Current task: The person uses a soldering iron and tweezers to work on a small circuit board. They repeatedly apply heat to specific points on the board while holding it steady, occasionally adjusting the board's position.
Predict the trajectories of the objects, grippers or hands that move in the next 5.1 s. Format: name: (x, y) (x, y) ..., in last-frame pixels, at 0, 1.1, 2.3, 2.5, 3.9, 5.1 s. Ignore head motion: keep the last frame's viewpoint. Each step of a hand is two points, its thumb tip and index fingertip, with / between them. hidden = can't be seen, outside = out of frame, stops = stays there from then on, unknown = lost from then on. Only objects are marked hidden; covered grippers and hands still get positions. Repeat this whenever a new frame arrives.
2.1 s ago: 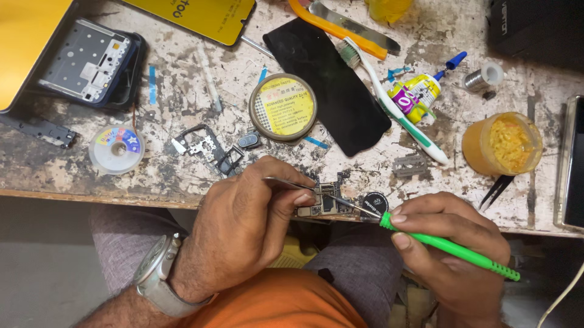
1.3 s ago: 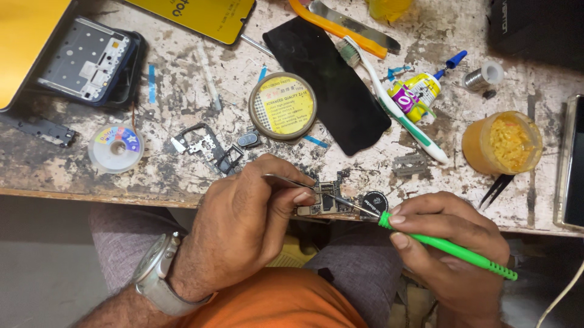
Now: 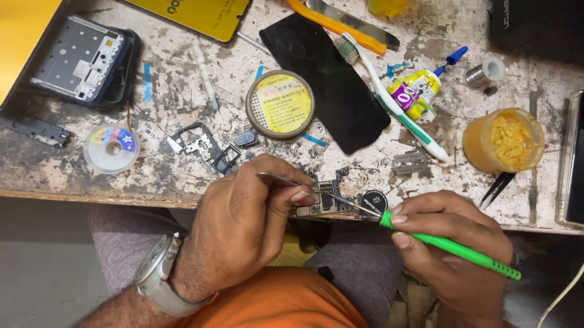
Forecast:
metal tweezers: (287, 181) (289, 182) (286, 180) (286, 178) (281, 211) (279, 195)
left hand: (294, 186)/(285, 177) (295, 188)/(287, 177) (294, 186)/(285, 177) (294, 186)/(281, 177) (299, 216)/(283, 201) (290, 201)/(274, 185)

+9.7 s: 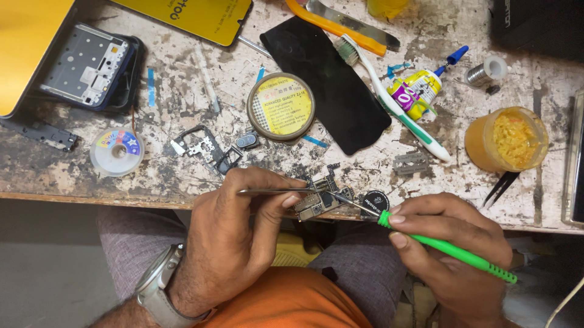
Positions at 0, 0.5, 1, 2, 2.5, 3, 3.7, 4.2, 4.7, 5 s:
metal tweezers: (277, 190) (277, 190) (277, 191) (275, 185) (271, 178) (270, 173) stops
left hand: (288, 192)/(277, 179) (290, 194)/(277, 180) (289, 195)/(274, 181) (285, 188)/(271, 179) (282, 181)/(274, 173) (282, 177)/(271, 171) stops

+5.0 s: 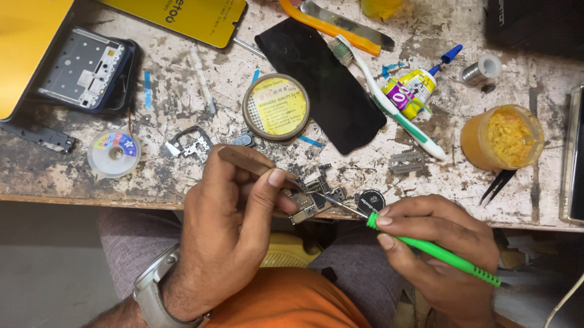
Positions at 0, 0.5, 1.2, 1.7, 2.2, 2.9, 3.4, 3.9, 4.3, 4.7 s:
green soldering iron: (411, 241) (409, 241) (370, 191) (364, 185) (364, 185) (365, 185) (420, 227) (440, 222) (430, 219) (430, 219)
metal tweezers: (261, 169) (259, 167) (263, 175) (264, 183) (266, 193) (258, 201) (251, 203) stops
small phone circuit board: (311, 196) (311, 197) (313, 199) (312, 202) (314, 203) (311, 202) (297, 198) (301, 199) (299, 195) (298, 193)
left hand: (273, 175)/(266, 172) (272, 173)/(263, 170) (274, 179)/(264, 171) (274, 189)/(269, 178) (275, 198)/(271, 186) (271, 211)/(261, 189) (264, 215)/(251, 195) (263, 212)/(252, 195) (266, 210)/(255, 191) (268, 211)/(257, 191)
right hand: (383, 234)/(386, 220) (381, 233)/(387, 221) (328, 228)/(342, 195) (319, 221)/(334, 192) (320, 222)/(335, 193) (319, 220)/(335, 193) (434, 231)/(426, 200) (408, 224)/(414, 213) (399, 218)/(405, 207) (398, 219)/(402, 202)

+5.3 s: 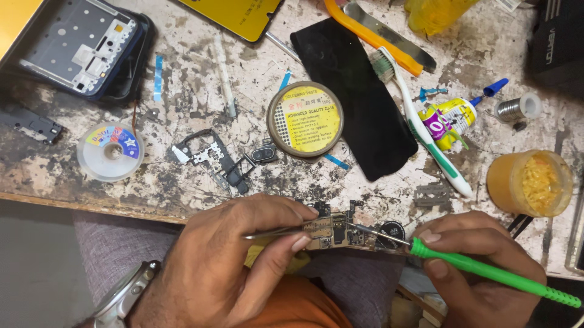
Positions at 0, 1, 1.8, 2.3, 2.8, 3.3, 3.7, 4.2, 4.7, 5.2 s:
green soldering iron: (462, 261) (474, 259) (462, 278) (455, 280) (455, 283) (452, 285) (451, 283) (463, 281) (489, 284) outside
metal tweezers: (284, 231) (292, 237) (296, 230) (293, 219) (296, 206) (294, 203) (294, 209) (235, 249) (259, 233) (294, 186)
left hand: (298, 236)/(290, 215) (308, 244)/(296, 222) (305, 236)/(295, 216) (304, 227)/(289, 206) (307, 212)/(291, 199) (309, 211)/(293, 198) (309, 222)/(297, 201) (246, 256)/(231, 231) (268, 227)/(262, 218) (265, 213)/(278, 197)
right hand: (423, 254)/(433, 244) (448, 253)/(454, 241) (428, 268)/(440, 259) (416, 268)/(432, 257) (417, 271)/(433, 261) (417, 272)/(431, 261) (415, 270)/(429, 259) (428, 270)/(439, 258) (464, 281)/(479, 268) outside

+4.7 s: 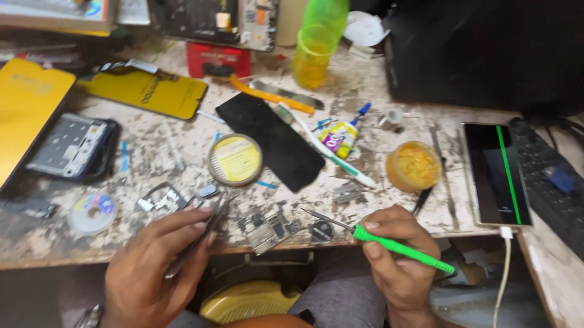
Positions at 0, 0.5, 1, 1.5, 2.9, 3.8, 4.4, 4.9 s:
green soldering iron: (383, 242) (453, 204) (403, 182) (389, 169) (399, 193) (347, 250) stops
metal tweezers: (197, 241) (227, 208) (223, 204) hidden hidden hidden hidden hidden
small phone circuit board: (271, 231) (271, 231) (271, 231) (263, 225) (259, 227) (254, 225) stops
left hand: (208, 239)/(195, 228) (210, 234)/(215, 218) (232, 238)/(225, 212) (255, 256)/(242, 216) (247, 252)/(236, 208) (240, 250)/(231, 209) stops
right hand: (368, 246)/(373, 232) (430, 193)/(433, 175) (393, 169)/(401, 161) (375, 158)/(383, 145) (395, 191)/(397, 176) (335, 252)/(333, 239) stops

